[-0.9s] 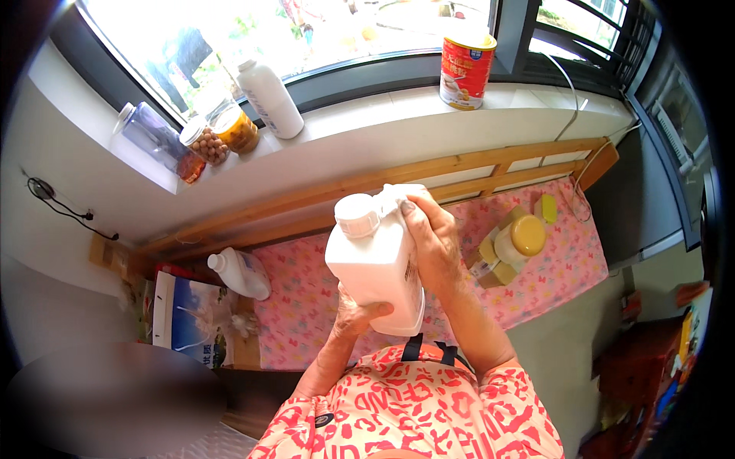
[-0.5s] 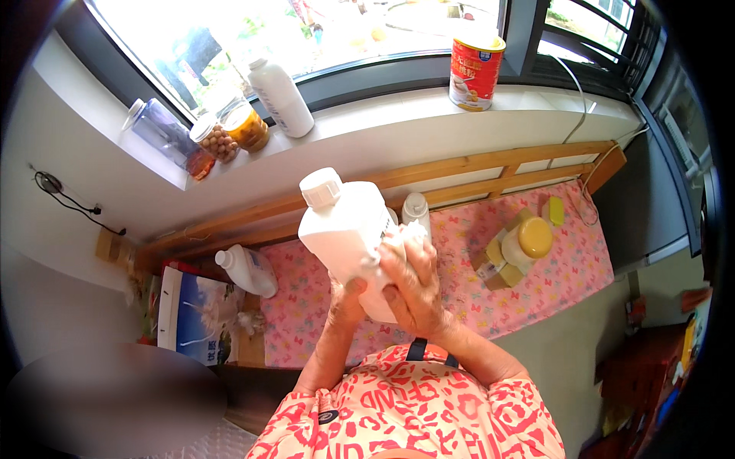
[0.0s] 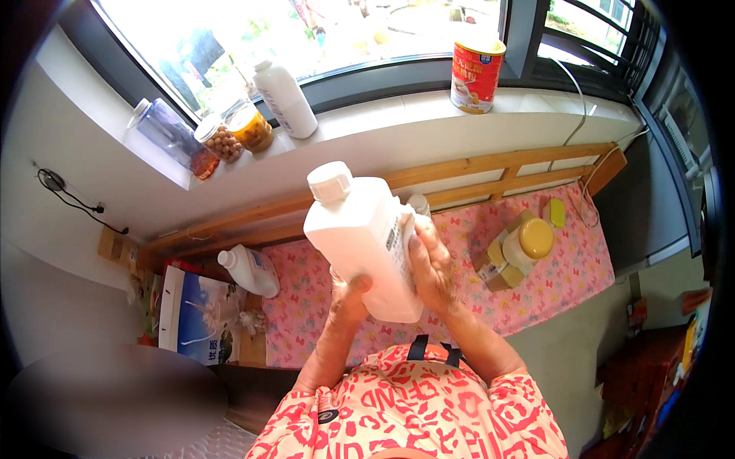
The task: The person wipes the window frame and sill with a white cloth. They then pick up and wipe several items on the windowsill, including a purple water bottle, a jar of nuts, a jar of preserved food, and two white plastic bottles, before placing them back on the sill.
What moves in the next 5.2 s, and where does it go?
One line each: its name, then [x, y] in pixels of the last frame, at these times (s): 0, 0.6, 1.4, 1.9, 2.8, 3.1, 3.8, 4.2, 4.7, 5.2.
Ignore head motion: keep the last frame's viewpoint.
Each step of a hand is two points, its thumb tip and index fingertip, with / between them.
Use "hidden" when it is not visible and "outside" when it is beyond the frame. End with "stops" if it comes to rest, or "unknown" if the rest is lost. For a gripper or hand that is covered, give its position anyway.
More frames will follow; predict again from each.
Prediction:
large white plastic bottle with green label: [363, 247] [351, 228] [379, 266] [378, 276] [351, 215] [344, 230] [382, 268] [355, 253] [344, 253] [333, 255]
white cloth: [407, 227] [411, 251] [392, 198] [399, 206] [421, 240] [416, 247] [398, 194] [399, 253] [415, 251] [390, 300]
left hand: [358, 276]/[367, 233] [374, 261]/[336, 223] [356, 295]/[375, 252] [337, 285]/[355, 237] [334, 240]/[318, 206] [361, 250]/[337, 219] [377, 295]/[380, 241] [352, 283]/[364, 229] [320, 274]/[332, 226] [298, 266]/[327, 226]
right hand: [401, 249]/[403, 216] [379, 277]/[415, 236] [399, 228]/[385, 203] [414, 217]/[387, 210] [379, 279]/[418, 228] [389, 285]/[411, 233] [404, 225]/[383, 203] [399, 285]/[390, 246] [416, 266]/[410, 242] [390, 324]/[378, 303]

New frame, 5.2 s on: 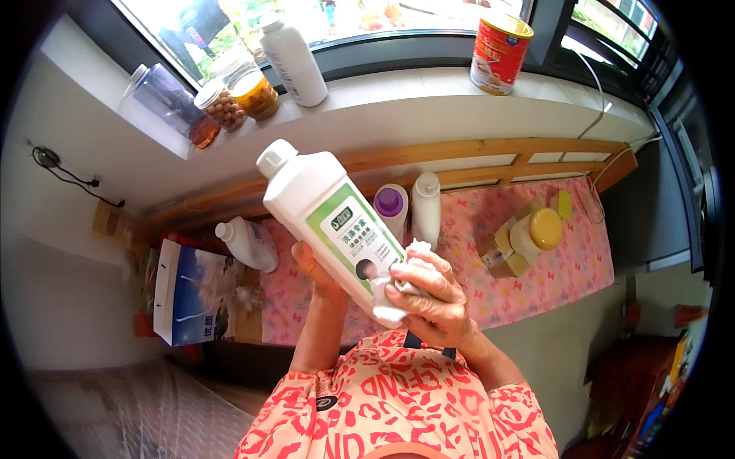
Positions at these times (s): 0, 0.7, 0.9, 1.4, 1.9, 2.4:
large white plastic bottle with green label: [340, 232] [374, 233] [382, 236] [361, 221] [355, 209] [373, 200]
white cloth: [402, 285] [389, 281] [393, 237] [364, 265] [405, 291] [404, 284]
left hand: [302, 242]/[334, 201] [327, 222]/[380, 199] [338, 222]/[384, 194] [313, 213]/[361, 186] [303, 207]/[346, 175] [334, 206]/[347, 174]
right hand: [400, 309]/[390, 288] [389, 300]/[371, 281] [386, 262]/[363, 242] [377, 277]/[353, 262] [428, 253]/[398, 240] [444, 238]/[398, 226]

